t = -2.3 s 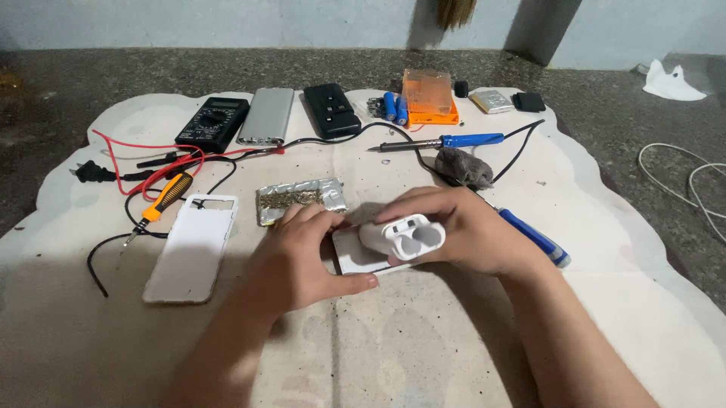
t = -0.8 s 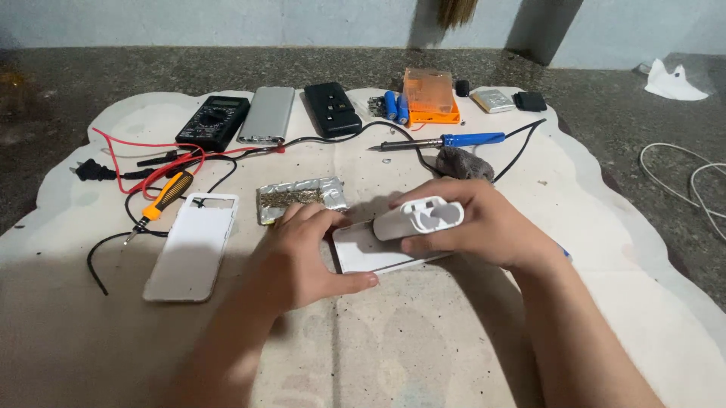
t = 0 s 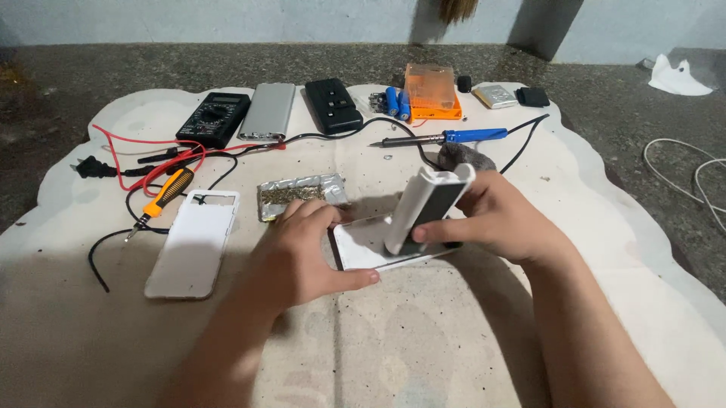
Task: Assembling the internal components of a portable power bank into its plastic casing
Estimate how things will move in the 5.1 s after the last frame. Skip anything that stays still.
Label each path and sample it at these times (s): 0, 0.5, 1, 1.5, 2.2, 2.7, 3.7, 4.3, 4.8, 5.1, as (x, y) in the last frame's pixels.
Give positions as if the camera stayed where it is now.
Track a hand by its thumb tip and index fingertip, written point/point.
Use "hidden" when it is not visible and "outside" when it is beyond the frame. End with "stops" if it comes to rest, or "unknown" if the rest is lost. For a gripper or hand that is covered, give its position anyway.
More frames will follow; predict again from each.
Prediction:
white and black cleaning brush: (427, 209) (433, 217) (442, 222) (448, 211) (442, 185) (436, 191) (419, 202) (411, 239) (414, 236) (425, 256)
white power bank casing with circuit board: (394, 240) (394, 241) (395, 241) (395, 241) (396, 241) (394, 246) (406, 271) stops
left hand: (372, 284)/(340, 229) (370, 284)/(340, 232) (371, 285)/(347, 227) (371, 284)/(346, 229) (373, 280)/(347, 225) (380, 291)/(346, 239) (359, 257)/(358, 226) (361, 251)/(347, 257) (357, 246)/(357, 255) (360, 241)/(371, 227)
right hand: (418, 250)/(409, 213) (422, 255)/(408, 216) (431, 256)/(417, 214) (433, 249)/(418, 206) (431, 213)/(422, 185) (422, 219)/(412, 198) (407, 231)/(404, 211) (408, 269)/(400, 255) (412, 268)/(396, 243) (420, 293)/(393, 247)

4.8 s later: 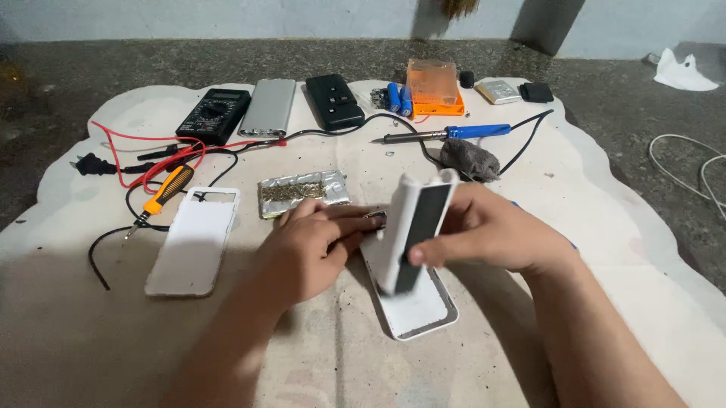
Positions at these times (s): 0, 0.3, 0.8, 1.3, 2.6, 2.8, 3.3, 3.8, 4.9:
white and black cleaning brush: (414, 232) (426, 253) (431, 237) (422, 238) (434, 232) (437, 242) (434, 236) (425, 225) (415, 235)
left hand: (356, 243)/(356, 252) (359, 237)/(370, 224) (357, 242)/(375, 219) (356, 244)/(376, 219) (355, 241)/(378, 220) (355, 240)/(378, 225) (351, 242)/(379, 224) (361, 241)/(364, 244) (359, 243)/(370, 227)
right hand: (412, 265)/(396, 239) (420, 290)/(393, 243) (427, 272)/(404, 233) (422, 269)/(399, 226) (430, 269)/(411, 237) (440, 277)/(432, 261) (436, 273)/(428, 253) (413, 261)/(401, 230) (408, 268)/(391, 226)

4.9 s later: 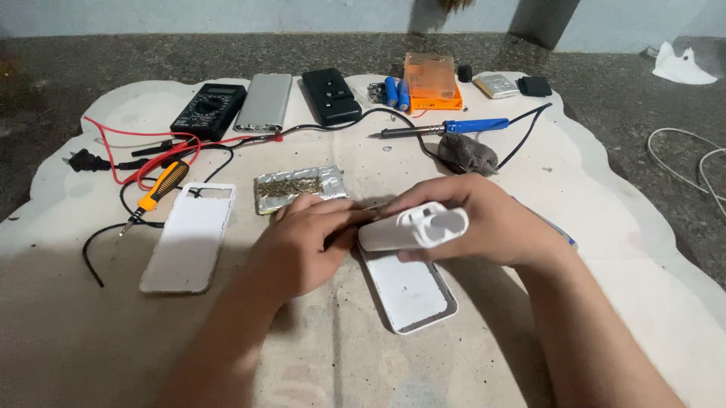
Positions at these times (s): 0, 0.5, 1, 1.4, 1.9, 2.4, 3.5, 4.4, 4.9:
white and black cleaning brush: (413, 229) (417, 231) (418, 252) (418, 234) (418, 233) (420, 216) (412, 259) (413, 235) (408, 271)
right hand: (407, 262)/(389, 220) (422, 266)/(403, 235) (422, 281)/(410, 261) (417, 273)/(394, 238) (421, 274)/(392, 236) (415, 246)/(401, 229) (430, 295)/(414, 273) (418, 267)/(389, 222) (413, 295)/(400, 285)

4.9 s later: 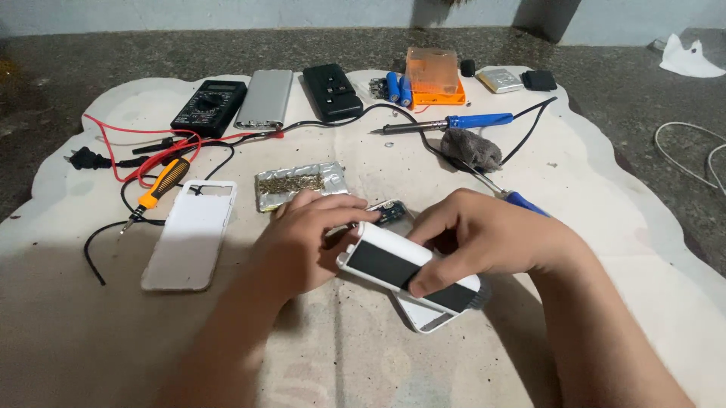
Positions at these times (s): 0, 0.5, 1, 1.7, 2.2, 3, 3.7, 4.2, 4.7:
white and black cleaning brush: (411, 269) (402, 260) (412, 266) (426, 255) (416, 234) (416, 225) (423, 202) (430, 184) (434, 179)
white power bank casing with circuit board: (414, 265) (412, 268) (410, 269) (411, 268) (418, 262) (416, 254) (412, 241) (408, 228) (408, 226)
left hand: (359, 235)/(376, 218) (357, 253)/(374, 222) (368, 236)/(377, 216) (368, 242)/(374, 220) (366, 244)/(377, 219) (368, 242)/(370, 218) (376, 267)/(353, 235) (371, 262)/(350, 236) (373, 262)/(349, 234)
right hand: (416, 293)/(403, 283) (411, 283)/(389, 267) (426, 297)/(408, 278) (434, 288)/(414, 269) (421, 267)/(400, 247) (420, 252)/(403, 233) (418, 220)/(411, 205) (422, 199)/(427, 197) (426, 192)/(429, 184)

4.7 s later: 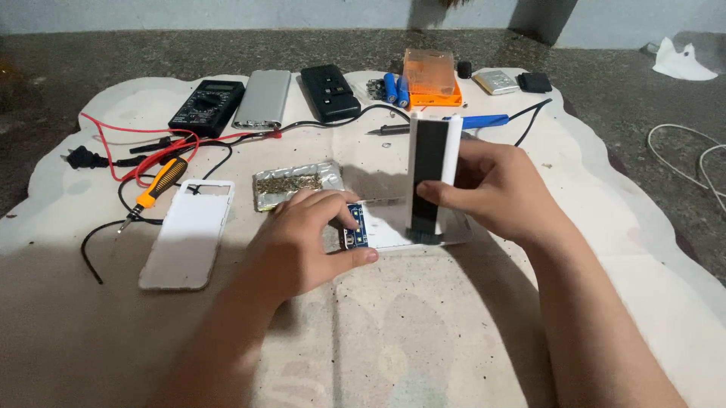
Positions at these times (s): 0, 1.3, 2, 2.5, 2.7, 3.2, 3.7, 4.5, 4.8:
white and black cleaning brush: (432, 178) (426, 181) (423, 181) (403, 190) (424, 169) (432, 164) (439, 157) (415, 176) (443, 155)
right hand: (425, 191)/(427, 182) (415, 193)/(436, 144) (422, 175)/(442, 146) (395, 226)/(389, 190) (414, 192)/(418, 169) (418, 182)/(433, 170) (417, 170)/(438, 156) (405, 190)/(427, 145) (428, 172)/(459, 120)

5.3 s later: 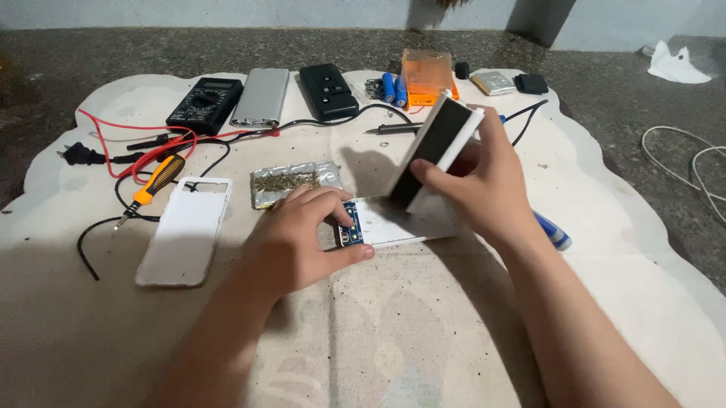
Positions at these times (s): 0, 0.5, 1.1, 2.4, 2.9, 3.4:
white and black cleaning brush: (433, 152) (443, 157) (437, 167) (418, 194) stops
right hand: (412, 167)/(449, 117) (425, 166)/(468, 130) (422, 179)/(447, 132) unknown

